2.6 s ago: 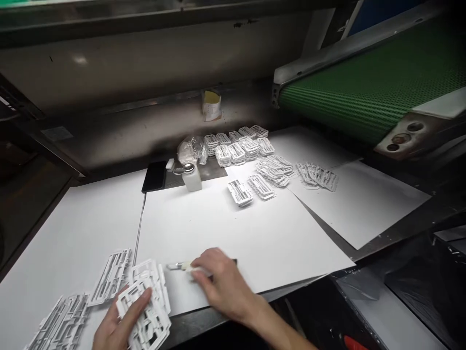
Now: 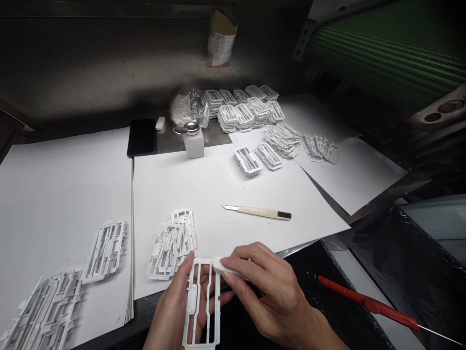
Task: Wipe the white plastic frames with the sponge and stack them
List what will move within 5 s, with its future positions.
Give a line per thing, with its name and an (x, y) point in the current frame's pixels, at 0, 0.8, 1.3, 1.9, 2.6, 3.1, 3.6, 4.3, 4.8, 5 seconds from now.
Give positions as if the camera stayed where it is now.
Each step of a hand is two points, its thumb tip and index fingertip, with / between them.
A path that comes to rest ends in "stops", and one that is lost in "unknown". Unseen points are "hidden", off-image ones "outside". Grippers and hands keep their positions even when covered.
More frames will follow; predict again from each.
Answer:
white sponge: (227, 267) (248, 322) (264, 292) (250, 297) (223, 336) (238, 312) (251, 290) (225, 281) (228, 299) (214, 346)
white plastic frame: (202, 304) (199, 290) (201, 311) (199, 307) (195, 301) (147, 273) (103, 248) stops
white plastic frame: hidden hidden hidden hidden hidden hidden (168, 256) (199, 314) (193, 300) (190, 294)
left hand: (198, 252)/(213, 255) (192, 251)/(215, 251) (204, 255)/(202, 270) (191, 245)/(207, 260) (182, 244)/(202, 256) (120, 204)/(97, 217) (171, 232)/(158, 243) (199, 260)/(203, 278) (187, 253)/(191, 253) (184, 248)/(198, 258)
right hand: (237, 278)/(222, 268) (240, 323)/(229, 322) (260, 293)/(251, 282) (250, 299)/(238, 287) (225, 338)/(215, 336) unknown

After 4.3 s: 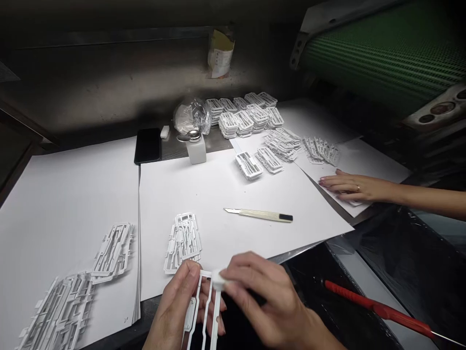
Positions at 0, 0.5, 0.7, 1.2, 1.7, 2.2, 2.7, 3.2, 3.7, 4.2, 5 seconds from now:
white sponge: (227, 281) (230, 298) (217, 343) (229, 312) (221, 261) (236, 257) (224, 263) (244, 263) (250, 269) (231, 330) (216, 325)
white plastic frame: (202, 313) (197, 302) (194, 295) (192, 289) (202, 306) (204, 305) (208, 305) (203, 302) (209, 305) (203, 294) (196, 290)
left hand: (202, 261)/(206, 279) (190, 255)/(195, 256) (188, 250)/(201, 260) (185, 248)/(205, 249) (191, 250)/(214, 278) (199, 254)/(218, 274) (202, 255)/(218, 279) (205, 256)/(226, 272) (215, 255)/(210, 263) (191, 245)/(206, 250) (186, 246)/(201, 249)
right hand: (233, 286)/(220, 276) (231, 307)/(218, 297) (222, 340)/(213, 330) (233, 320)/(221, 310) (219, 258)/(206, 252) (230, 258)/(218, 252) (224, 270)/(211, 265) (246, 264)/(232, 259) (249, 271)/(238, 260) (233, 327)/(219, 321) (218, 329)/(206, 322)

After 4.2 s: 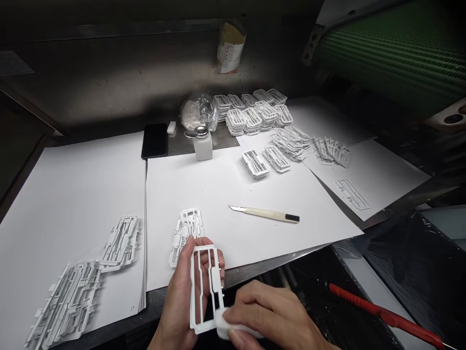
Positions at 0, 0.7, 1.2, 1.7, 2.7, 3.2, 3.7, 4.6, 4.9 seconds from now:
white sponge: (234, 325) (220, 319) (219, 248) (217, 253) (236, 248) (233, 262) (245, 251) (243, 253) (246, 250)
white plastic frame: (207, 288) (200, 283) (209, 300) (210, 301) (208, 293) (205, 292) (204, 284) stops
right hand: (237, 322)/(223, 315) (222, 323)/(210, 316) (220, 255)/(209, 246) (219, 258)/(207, 250) (236, 249)/(226, 240) (226, 263)/(214, 257) (240, 249)/(235, 245) (239, 252)/(234, 248) (243, 247)/(238, 241)

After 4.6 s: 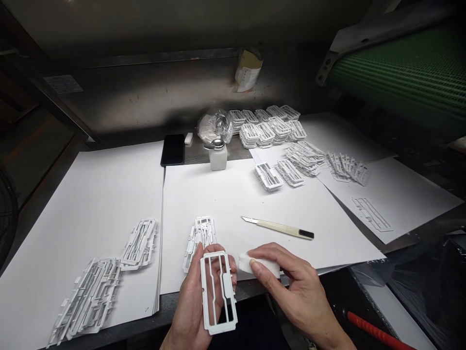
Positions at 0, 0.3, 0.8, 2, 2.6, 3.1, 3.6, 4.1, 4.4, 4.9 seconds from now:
white sponge: (258, 265) (261, 263) (267, 281) (269, 279) (276, 283) (278, 284) (276, 283) (276, 281) (269, 276) (268, 275)
white plastic frame: (218, 292) (221, 294) (243, 307) (245, 307) (247, 307) (247, 307) (246, 307) (247, 300) (138, 249) (142, 241)
left hand: (208, 247)/(223, 250) (209, 250)/(223, 250) (218, 257)/(233, 257) (227, 260)/(236, 258) (226, 260)/(236, 258) (223, 259)/(235, 258) (221, 259)/(235, 260) (232, 263)/(236, 256) (143, 223)/(136, 221) (204, 223)/(198, 225)
right hand: (254, 264)/(249, 259) (258, 260)/(254, 253) (267, 279)/(264, 265) (273, 276)/(270, 263) (282, 281)/(278, 269) (284, 282)/(279, 269) (281, 281)/(278, 269) (278, 280)/(278, 267) (268, 272)/(273, 259) (268, 269)/(266, 261)

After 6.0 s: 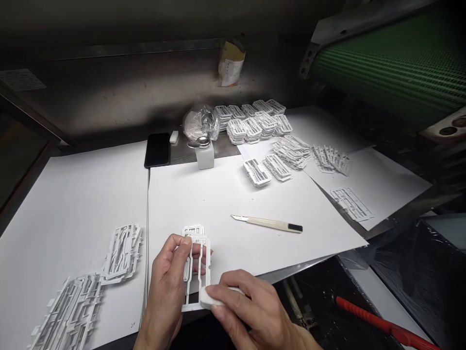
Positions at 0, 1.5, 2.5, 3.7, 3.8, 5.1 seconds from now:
white sponge: (218, 297) (220, 254) (208, 316) (227, 293) (228, 292) (222, 308)
white plastic frame: (196, 273) (204, 291) (197, 275) (192, 271) (187, 273) (192, 276)
left hand: (194, 237)/(193, 254) (199, 246)/(208, 254) (186, 245)/(197, 243) (179, 246)/(189, 236) (178, 241)/(194, 232) (193, 245)/(195, 249)
right hand: (223, 301)/(206, 286) (219, 251)/(207, 238) (211, 326)/(198, 310) (229, 294)/(216, 282) (229, 295)/(217, 283) (225, 312)/(211, 299)

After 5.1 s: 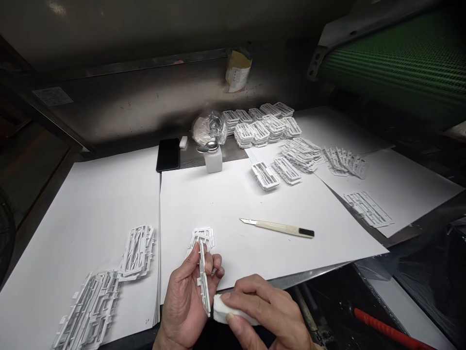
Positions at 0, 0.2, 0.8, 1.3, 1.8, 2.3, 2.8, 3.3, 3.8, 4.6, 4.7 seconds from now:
white sponge: (233, 310) (244, 292) (237, 260) (235, 266) (235, 266) (236, 267) (237, 267) (239, 266) stops
white plastic frame: (203, 277) (206, 281) (208, 290) (206, 292) (208, 289) (205, 285) (205, 285) (200, 297) (196, 297) stops
left hand: (203, 247)/(206, 251) (205, 248)/(208, 251) (206, 252)/(209, 259) (208, 255)/(209, 253) (204, 253)/(208, 256) (201, 257)/(210, 260) (203, 262)/(209, 264) (202, 256)/(207, 249) (205, 260)/(213, 254) (207, 286)/(215, 251) (206, 285)/(217, 252)
right hand: (236, 314)/(223, 300) (247, 295)/(232, 280) (237, 261)/(229, 247) (235, 269)/(226, 256) (236, 269)/(227, 257) (235, 269)/(226, 257) (237, 270)/(227, 258) (239, 267)/(229, 255) (238, 267)/(229, 255) (240, 265)/(233, 254) (240, 265)/(233, 254)

